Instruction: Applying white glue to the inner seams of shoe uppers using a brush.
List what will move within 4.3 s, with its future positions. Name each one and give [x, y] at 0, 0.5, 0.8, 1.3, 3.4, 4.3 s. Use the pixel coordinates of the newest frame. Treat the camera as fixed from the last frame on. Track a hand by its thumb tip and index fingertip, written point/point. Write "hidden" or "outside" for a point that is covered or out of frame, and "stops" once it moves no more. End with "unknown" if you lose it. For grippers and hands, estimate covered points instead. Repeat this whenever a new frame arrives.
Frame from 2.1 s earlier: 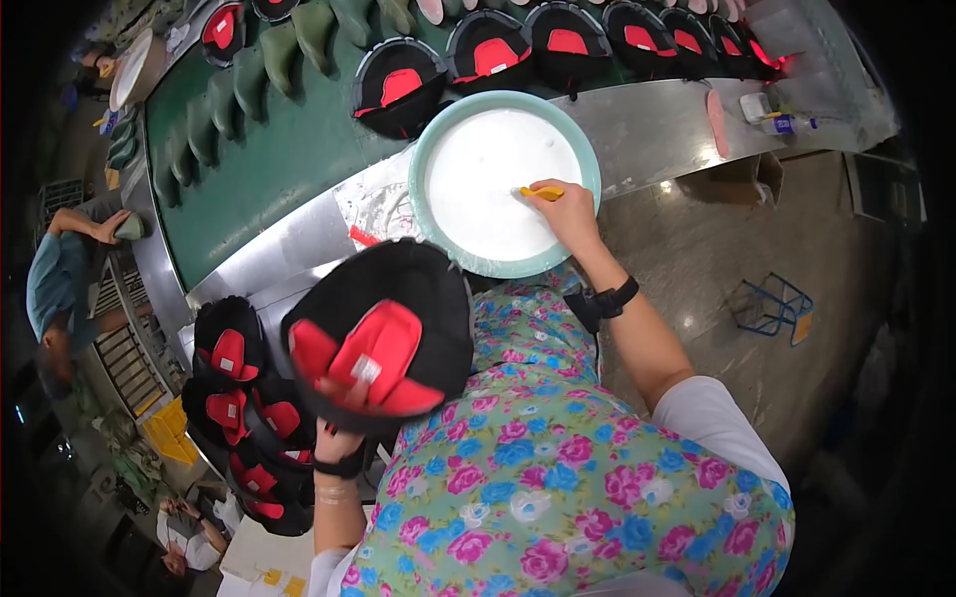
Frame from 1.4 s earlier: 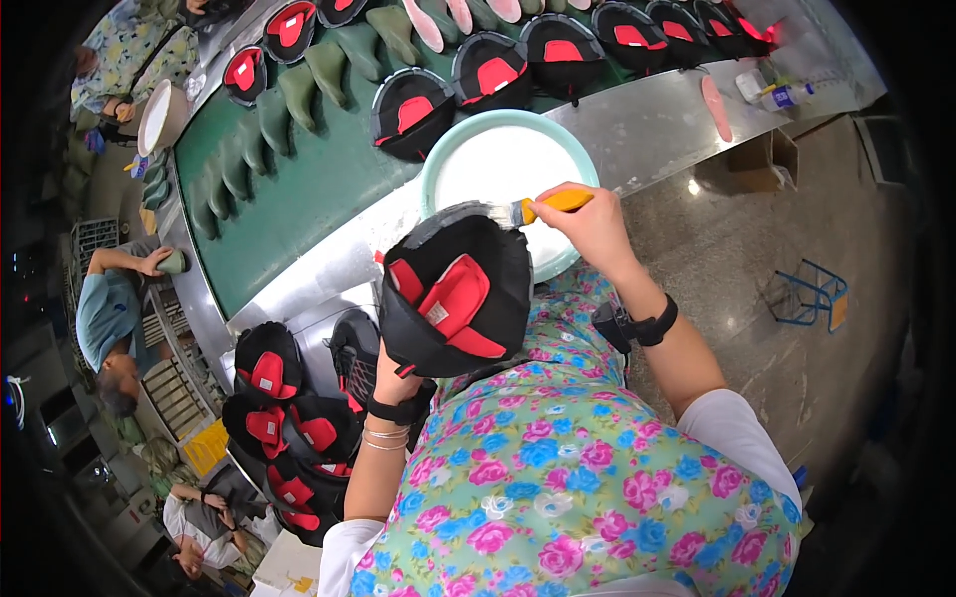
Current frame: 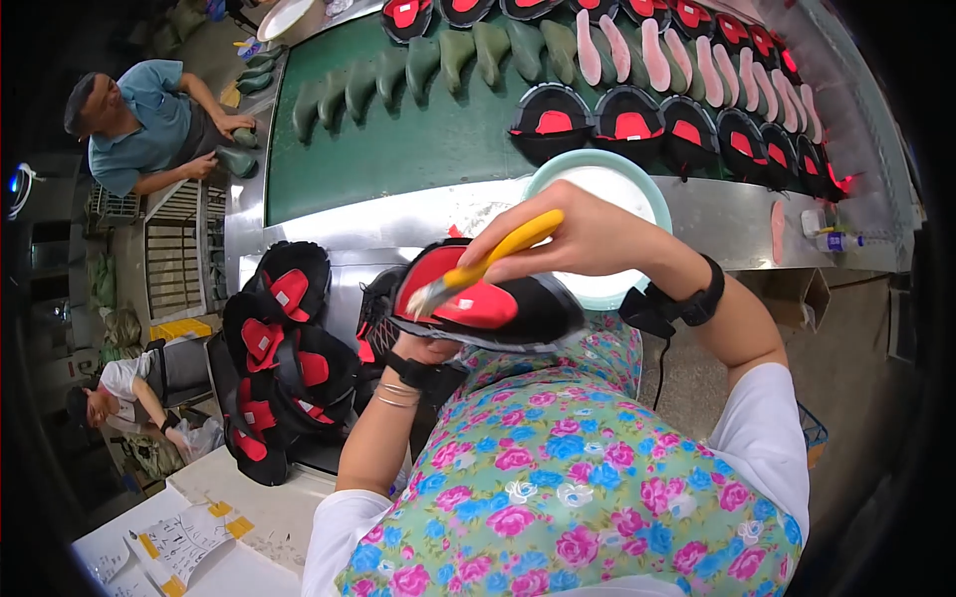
yellow-handled glue brush: [485, 261] [570, 218] [627, 196] [611, 239] [570, 226] [582, 249]
black shoe upper with red lining: [485, 301] [512, 302] [432, 170] [479, 131] stops
black shoe upper with red lining: hidden hidden hidden hidden [420, 369] [412, 297]
left hand: [458, 300]/[474, 281] [465, 285]/[480, 267] [408, 202]/[421, 191] [460, 198]/[441, 180] [404, 368]/[409, 352] [389, 315]/[382, 290]
right hand: [501, 265]/[481, 250] [573, 205]/[577, 211] [636, 184]/[632, 191] [621, 228]/[617, 233] [559, 213]/[568, 220] [577, 251]/[584, 246]

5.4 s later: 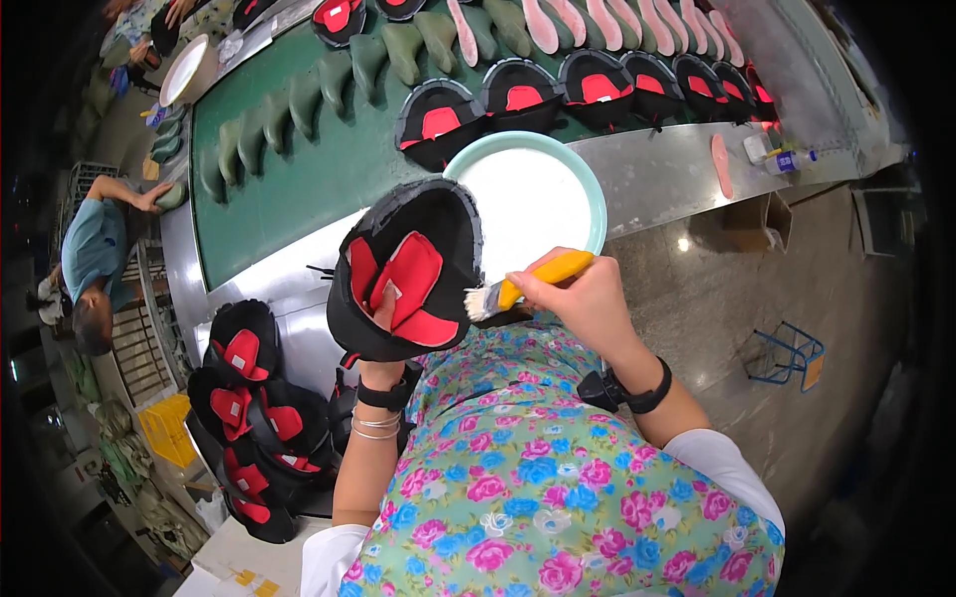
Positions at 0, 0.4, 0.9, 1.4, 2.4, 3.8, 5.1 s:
yellow-handled glue brush: [526, 284] [491, 272] [359, 226] [299, 258] [552, 217] [265, 335] [568, 221]
black shoe upper with red lining: [408, 270] [320, 321] [270, 390] [358, 363] [426, 119] stops
black shoe upper with red lining: hidden hidden hidden hidden hidden [185, 355] [419, 351]
left hand: [391, 290]/[375, 264] [355, 317]/[336, 290] [319, 364]/[318, 332] [371, 333]/[380, 321] [386, 197]/[387, 189] [254, 373]/[224, 353] [388, 405]/[381, 385]
right hand: [520, 280]/[529, 280] [492, 274]/[498, 264] [360, 244]/[358, 227] [308, 269]/[305, 257] [558, 192]/[562, 204] [266, 363]/[253, 348] [562, 224]/[567, 218]

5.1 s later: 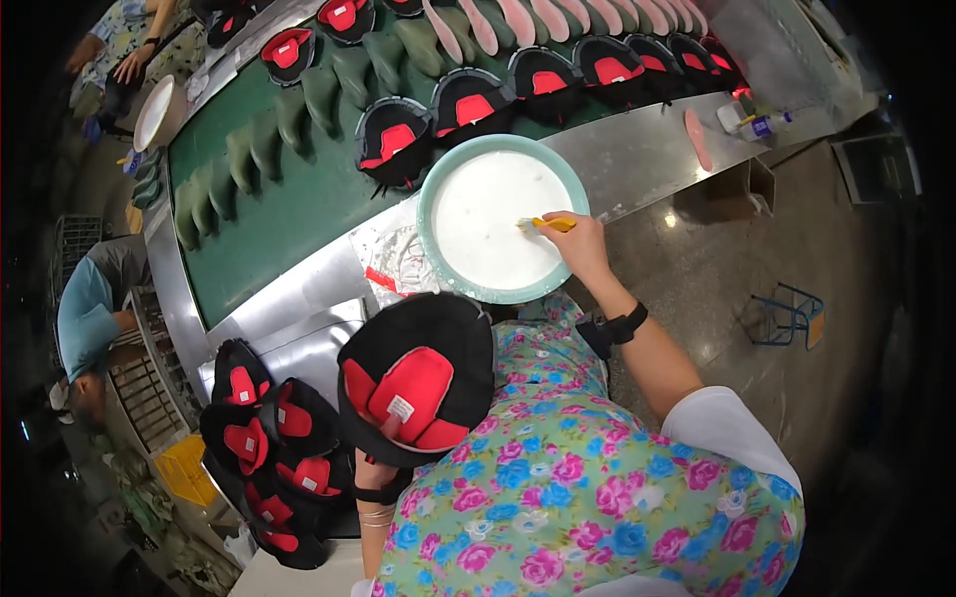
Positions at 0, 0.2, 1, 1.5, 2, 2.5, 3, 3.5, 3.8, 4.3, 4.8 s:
yellow-handled glue brush: [547, 224] [536, 230] [521, 235] [464, 307] [381, 255] [378, 253] [524, 223] [498, 227] [364, 222] [269, 322] [292, 279]
black shoe upper with red lining: [417, 378] [421, 369] [428, 300] [369, 279] [371, 334] [433, 329] [324, 230] [384, 150] stops
black shoe upper with red lining: hidden hidden hidden hidden hidden hidden [245, 436] [245, 436] [245, 436] [245, 436] [181, 467]
stack of black and red shoe uppers: [239, 439] [239, 439] [239, 439] [239, 439] [239, 439] [239, 439] [239, 439] [239, 439] [239, 439] [259, 436] [205, 459]
left hand: [397, 428]/[387, 410] [397, 403]/[381, 388] [412, 348]/[392, 312] [355, 339]/[342, 314] [339, 357]/[344, 342] [360, 342]/[370, 324] [306, 264]/[308, 250] [376, 214]/[367, 206] [261, 413]/[244, 416] [251, 460]/[223, 469] [199, 485]/[204, 494]
right hand: [541, 229]/[546, 221] [533, 234]/[537, 226] [515, 234]/[526, 231] [463, 304]/[467, 295] [387, 264]/[383, 253] [374, 255]/[388, 243] [524, 209]/[530, 214] [494, 210]/[495, 207] [326, 200]/[345, 219] [246, 319]/[268, 327] [270, 272]/[291, 281]

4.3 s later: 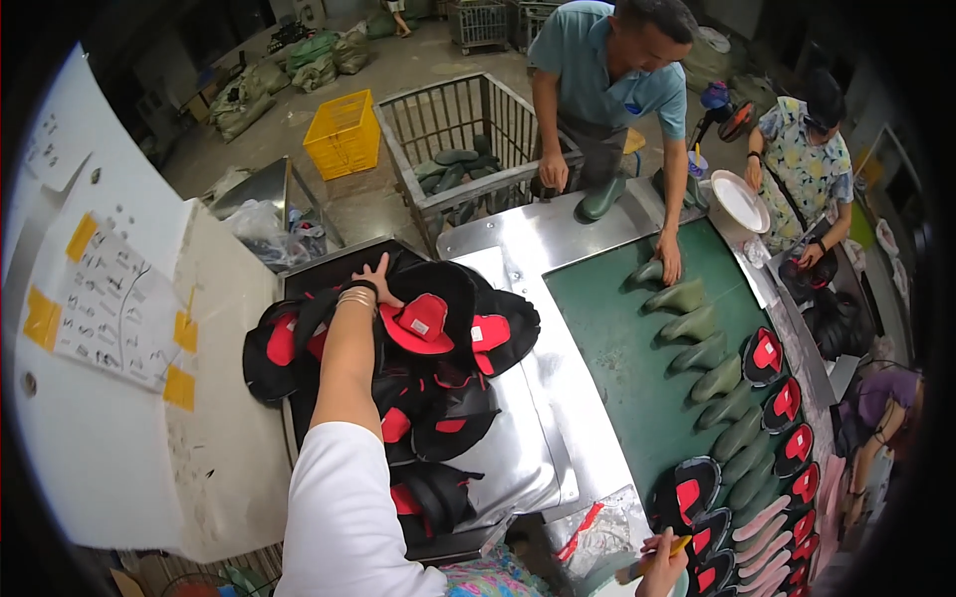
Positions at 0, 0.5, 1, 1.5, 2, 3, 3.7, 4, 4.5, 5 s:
yellow-handled glue brush: [665, 555] [668, 535] [676, 548] [554, 489] [576, 497] outside outside outside outside outside
black shoe upper with red lining: [426, 310] [416, 216] [602, 392] [564, 450] [603, 447] [549, 564] [513, 582] [556, 566] [572, 581] [608, 542]
stack of black and red shoe uppers: [423, 318] [409, 237] [556, 421] [534, 457] [498, 439] [506, 430] stops
left hand: [400, 309]/[386, 252] [382, 230]/[362, 222] [554, 393]/[542, 373] [529, 440]/[540, 409] [519, 488]/[525, 452] [529, 543]/[546, 514] [476, 556]/[495, 555] [514, 558]/[541, 537] [539, 562]/[571, 561] [580, 537]/[594, 520]
right hand: [667, 520]/[650, 534] [678, 509]/[663, 525] [664, 534]/[660, 529] [559, 498]/[563, 482] [577, 500]/[581, 486] outside outside outside outside outside

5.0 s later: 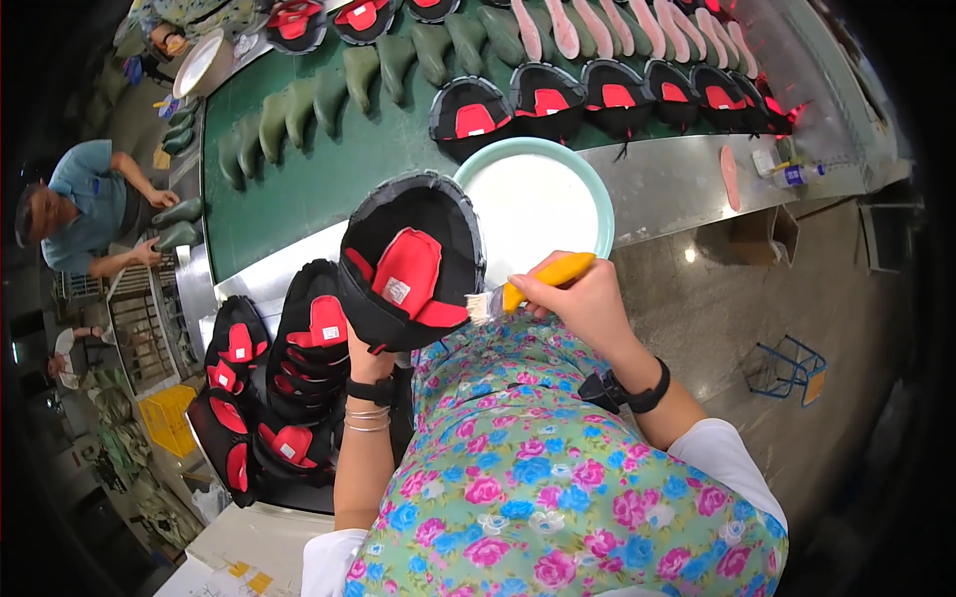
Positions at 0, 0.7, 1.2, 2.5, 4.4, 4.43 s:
yellow-handled glue brush: [527, 288] [382, 249] [433, 242] [422, 131] [284, 186] [297, 190]
black shoe upper with red lining: [412, 261] [372, 332] [404, 346] [417, 133] [479, 119] [479, 119]
left hand: [387, 302]/[376, 280] [379, 359]/[369, 337] [389, 347]/[397, 334] [201, 382]/[166, 382] [258, 412]/[244, 405] [256, 404]/[239, 396]
right hand: [522, 278]/[531, 284] [397, 261]/[382, 244] [425, 236]/[442, 239] [433, 146]/[432, 134] [314, 174]/[304, 171] [314, 192]/[306, 189]

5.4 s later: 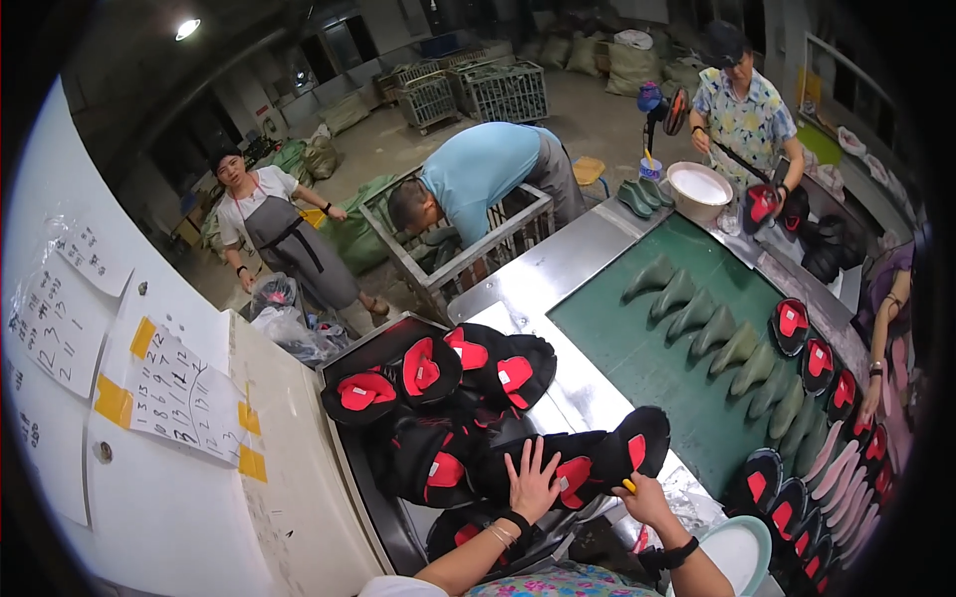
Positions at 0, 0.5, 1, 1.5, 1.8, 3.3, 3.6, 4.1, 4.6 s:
yellow-handled glue brush: [629, 485] [659, 537] [740, 588] [732, 549] [722, 542] outside [749, 596] outside outside
black shoe upper with red lining: [633, 448] [608, 494] [609, 594] [586, 565] [583, 548] outside outside [697, 565] [686, 561]
left hand: [559, 479]/[560, 453] [580, 536]/[582, 472] outside/[610, 583] [546, 587]/[566, 573] [533, 563]/[554, 553] outside/[658, 579] outside/[678, 582] [684, 578]/[696, 555] [674, 564]/[684, 539]
right hand: [610, 492]/[629, 490] [641, 540]/[643, 531] [760, 568]/[742, 576] [729, 545]/[730, 541] [719, 538]/[722, 532] outside/[742, 595] outside/[749, 594] outside outside

